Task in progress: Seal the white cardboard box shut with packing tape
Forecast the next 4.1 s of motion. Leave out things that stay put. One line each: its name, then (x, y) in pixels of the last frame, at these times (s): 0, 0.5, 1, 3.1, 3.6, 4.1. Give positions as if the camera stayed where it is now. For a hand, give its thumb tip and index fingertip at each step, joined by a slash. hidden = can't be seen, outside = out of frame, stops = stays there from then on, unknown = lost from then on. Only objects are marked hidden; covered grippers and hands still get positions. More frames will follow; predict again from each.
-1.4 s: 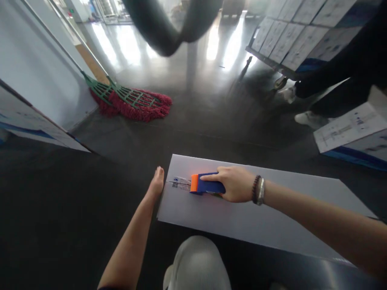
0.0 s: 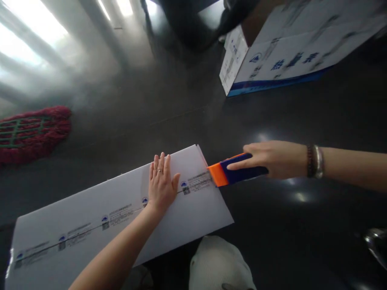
long white cardboard box: (121, 219) (152, 196) (141, 203) hidden (195, 148) (170, 179)
blue and orange tape dispenser: (233, 170) (212, 172) (216, 159) hidden hidden (202, 197)
left hand: (179, 174)/(169, 156) (186, 181)/(184, 158) (196, 175)/(190, 153) unknown
right hand: (263, 167)/(235, 165) (227, 171)/(208, 167) (223, 167)/(223, 152) unknown

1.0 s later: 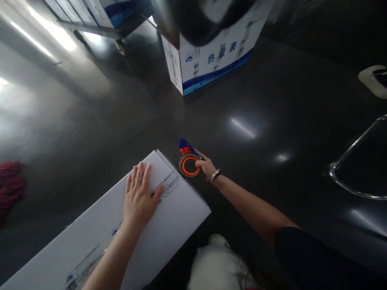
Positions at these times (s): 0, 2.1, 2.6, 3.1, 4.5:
long white cardboard box: (112, 242) hidden (161, 157) (148, 198) (136, 217)
blue and orange tape dispenser: (189, 160) hidden hidden (170, 205) (172, 212)

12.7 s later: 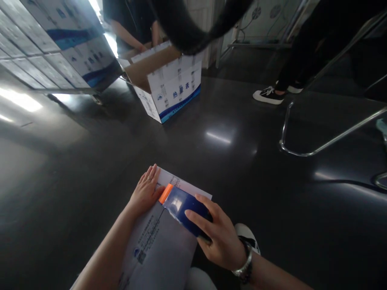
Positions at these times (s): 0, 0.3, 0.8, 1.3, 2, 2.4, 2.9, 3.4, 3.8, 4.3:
left hand: (163, 185)/(159, 169) (152, 178)/(149, 167) (158, 188)/(152, 171) (157, 185)/(153, 172) (153, 192)/(154, 171) (156, 190)/(153, 172) (153, 190)/(154, 173) (151, 194)/(156, 173) (158, 188)/(153, 173) (156, 184)/(152, 173)

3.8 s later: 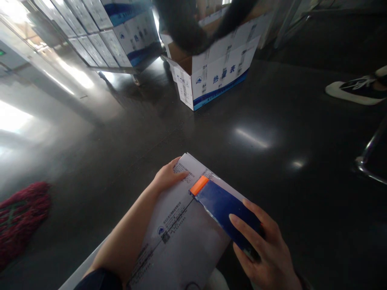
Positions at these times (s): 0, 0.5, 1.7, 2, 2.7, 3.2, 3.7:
left hand: (186, 174)/(182, 158) (185, 170)/(181, 158) (177, 178)/(182, 158) (178, 177)/(183, 158) (182, 173)/(182, 158) (183, 171)/(183, 158) (186, 174)/(182, 158)

